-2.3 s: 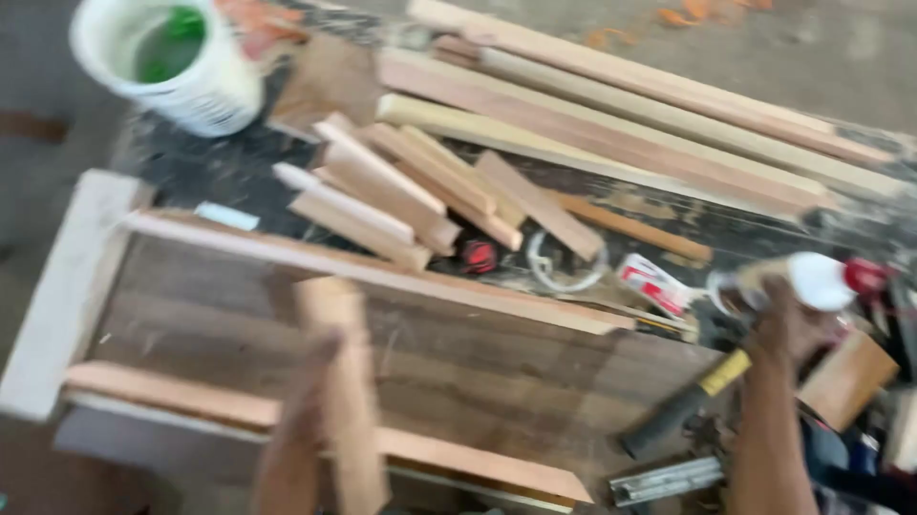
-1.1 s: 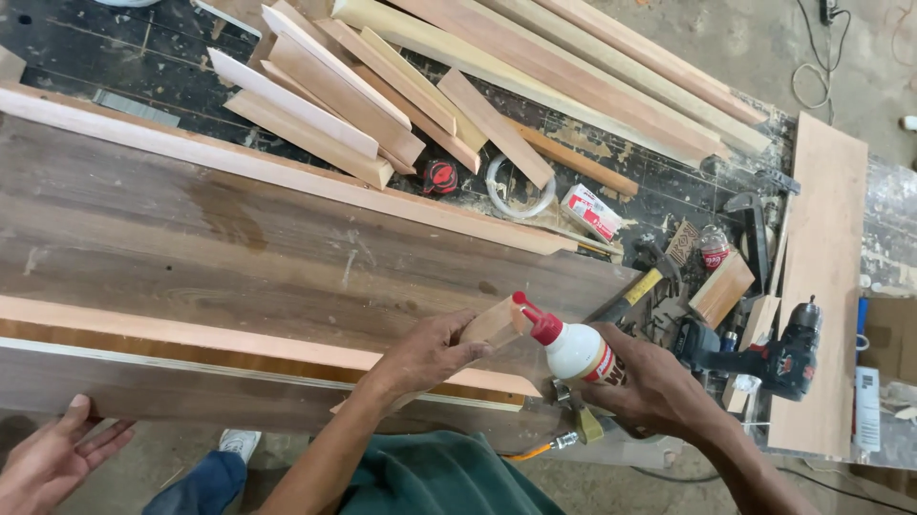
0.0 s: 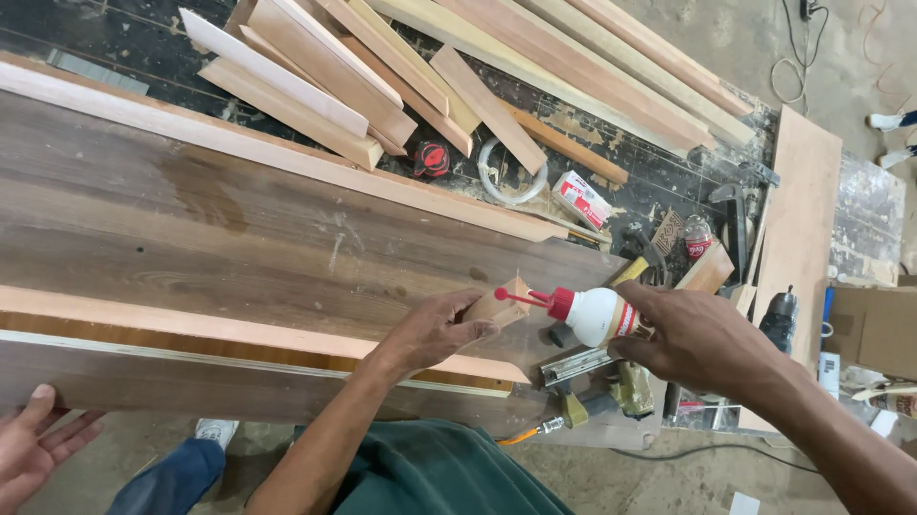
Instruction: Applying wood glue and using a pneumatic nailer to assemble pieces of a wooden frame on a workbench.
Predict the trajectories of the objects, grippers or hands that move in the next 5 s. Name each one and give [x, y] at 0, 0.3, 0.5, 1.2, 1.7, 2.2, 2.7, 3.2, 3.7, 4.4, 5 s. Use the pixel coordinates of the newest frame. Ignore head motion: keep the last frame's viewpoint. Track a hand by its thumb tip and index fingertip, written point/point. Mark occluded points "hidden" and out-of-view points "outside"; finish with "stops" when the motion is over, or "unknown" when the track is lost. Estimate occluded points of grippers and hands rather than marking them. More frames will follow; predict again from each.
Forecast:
short mitered wood strip: [456, 336] [461, 335] [459, 336] [460, 328] [456, 324] [449, 315] [437, 294] [434, 288] [433, 297] stops
white glue bottle with red cap: [619, 319] [616, 317] [622, 313] [629, 304] [622, 294] [618, 275] [604, 240] [599, 241] [604, 248] [601, 253] [596, 258]
left hand: [496, 329]/[495, 310] [500, 328]/[499, 311] [500, 327]/[500, 301] [501, 322]/[501, 302] [493, 317]/[492, 301] [485, 307]/[485, 286] [474, 279]/[474, 256] [470, 277]/[474, 251] [472, 285]/[472, 260] [475, 291]/[473, 273] [471, 292]/[470, 280]
right hand: [605, 353]/[609, 300] [608, 359]/[614, 296] [615, 349]/[616, 296] [619, 336]/[619, 270] [617, 326]/[617, 263] [619, 309]/[614, 243] [607, 269]/[604, 206] [601, 267]/[593, 206] [606, 276]/[603, 211] [603, 279]/[598, 213] [596, 282]/[589, 219]

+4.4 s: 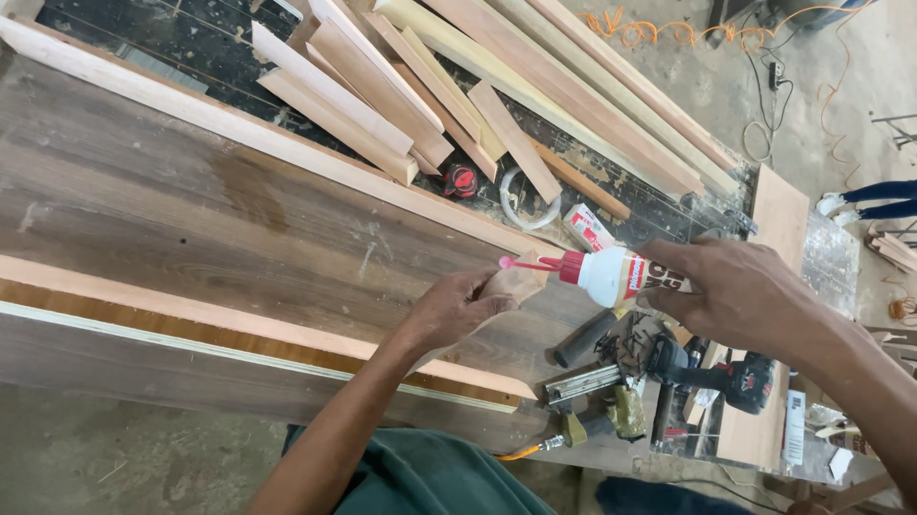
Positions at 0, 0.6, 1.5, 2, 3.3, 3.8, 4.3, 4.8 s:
right hand: [639, 302]/[634, 243] [634, 304]/[625, 248] [640, 310]/[640, 258] [639, 311]/[641, 264] [635, 301]/[628, 262] [631, 306]/[623, 259] [642, 301]/[635, 261] [631, 308]/[623, 258]

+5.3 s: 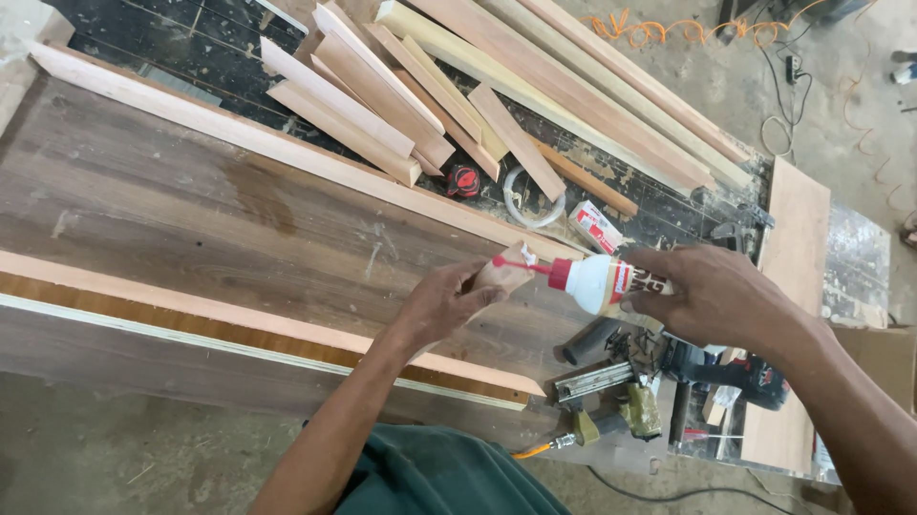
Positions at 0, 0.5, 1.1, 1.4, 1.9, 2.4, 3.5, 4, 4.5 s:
short mitered wood strip: [464, 302] [380, 224] [374, 212] [357, 209] [340, 209] [331, 206] [319, 205] [321, 206] [307, 203]
white glue bottle with red cap: [622, 286] [593, 311] [542, 308] [515, 300] [506, 283] [506, 285] [492, 296] [482, 306] [477, 303]
left hand: [502, 291]/[500, 276] [325, 183]/[331, 177] [320, 167]/[320, 160] [302, 164]/[304, 161] [281, 162]/[287, 160] [277, 156]/[277, 151] [264, 156]/[265, 150] [266, 159]/[263, 152] [257, 155]/[254, 143]
right hand: [629, 301]/[619, 250] [593, 322]/[590, 273] [536, 326]/[538, 283] [508, 320]/[516, 279] [494, 308]/[514, 259] [496, 308]/[516, 271] [481, 318]/[497, 267] [476, 328]/[489, 280] [466, 323]/[485, 280]

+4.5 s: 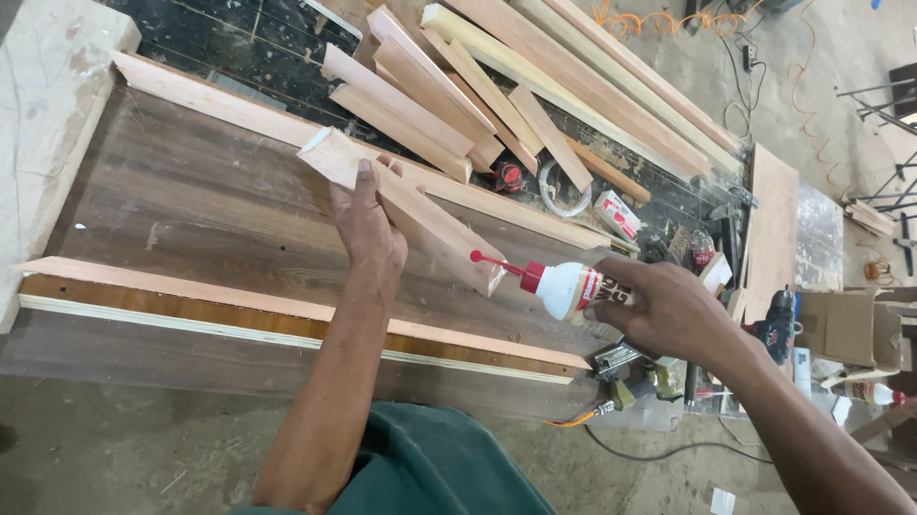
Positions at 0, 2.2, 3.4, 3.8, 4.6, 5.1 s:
short mitered wood strip: [404, 209] [264, 245] [54, 142] [74, 148] [89, 143] [89, 144]
white glue bottle with red cap: [592, 292] [655, 257] hidden hidden hidden hidden
left hand: [366, 166]/[350, 153] [192, 210]/[191, 202] [70, 110]/[41, 96] [94, 118]/[66, 105] [112, 118]/[88, 105] [119, 128]/[90, 106]
right hand: [588, 310]/[593, 272] [621, 296]/[631, 285] [348, 338]/[343, 306] stops

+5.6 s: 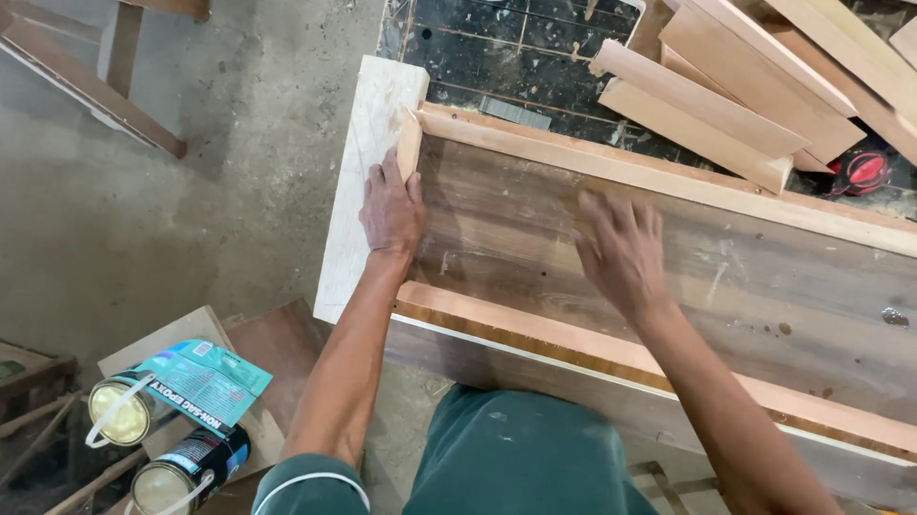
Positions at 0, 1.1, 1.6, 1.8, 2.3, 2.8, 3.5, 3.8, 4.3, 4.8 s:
short mitered wood strip: [400, 195] [404, 194] [404, 193] [402, 197] [397, 193] [401, 198] [401, 198] [401, 198] [402, 204] [413, 215]
long mitered wood strip: [716, 192] [713, 201] [708, 190] [718, 192] [718, 192] [718, 192] [718, 192] [718, 192] [718, 192] [740, 201]
long mitered wood strip: [673, 366] [673, 366] [673, 366] [673, 366] [651, 365] [667, 379] [624, 361] [622, 362] [633, 360] [633, 360]
left hand: [417, 178]/[393, 150] [420, 179]/[391, 142] [418, 194]/[384, 150] [372, 267]/[334, 246] [395, 253]/[385, 225] [439, 267]/[419, 232] [610, 356]/[624, 340] [607, 356]/[622, 342] [468, 183]/[448, 166] [462, 132]/[455, 135]
right hand: [576, 244]/[583, 210] [575, 169]/[572, 145] [575, 172]/[566, 141] [550, 224]/[556, 178] [511, 338]/[495, 307] [493, 338]/[481, 305] [887, 420]/outside [876, 435]/[882, 432] [636, 201]/[664, 181] [500, 153]/[493, 118]

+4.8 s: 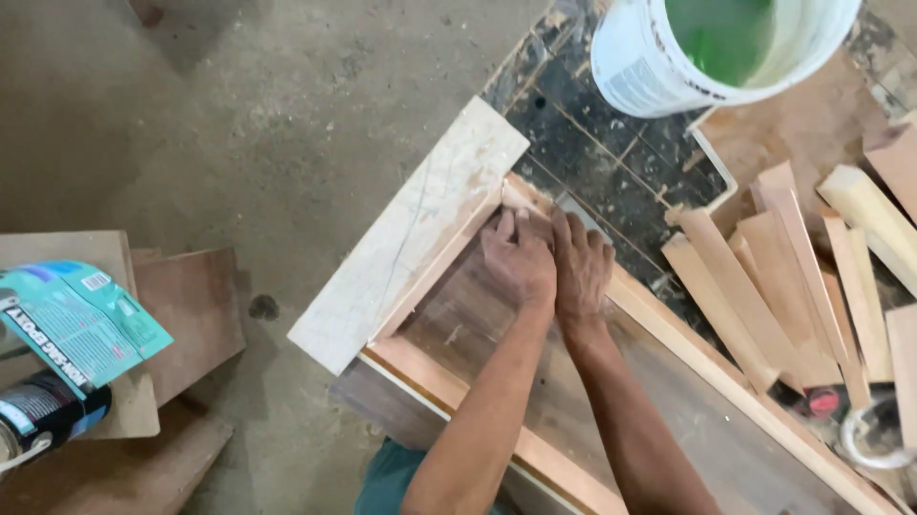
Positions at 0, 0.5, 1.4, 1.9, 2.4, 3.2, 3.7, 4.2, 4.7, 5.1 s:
olive pneumatic nailer with orange hose: hidden hidden outside outside outside outside outside [302, 420] [290, 386] [290, 375]
long mitered wood strip: [716, 365] [696, 338] [709, 368] stops
left hand: [525, 207]/[513, 202] [475, 218]/[457, 184] [729, 465]/[748, 442] outside outside [408, 368]/[419, 355] [348, 292]/[411, 294] [384, 324]/[431, 324] [413, 365]/[441, 342] [410, 361]/[430, 334]
right hand: [546, 238]/[557, 204] [534, 226]/[551, 184] outside unknown

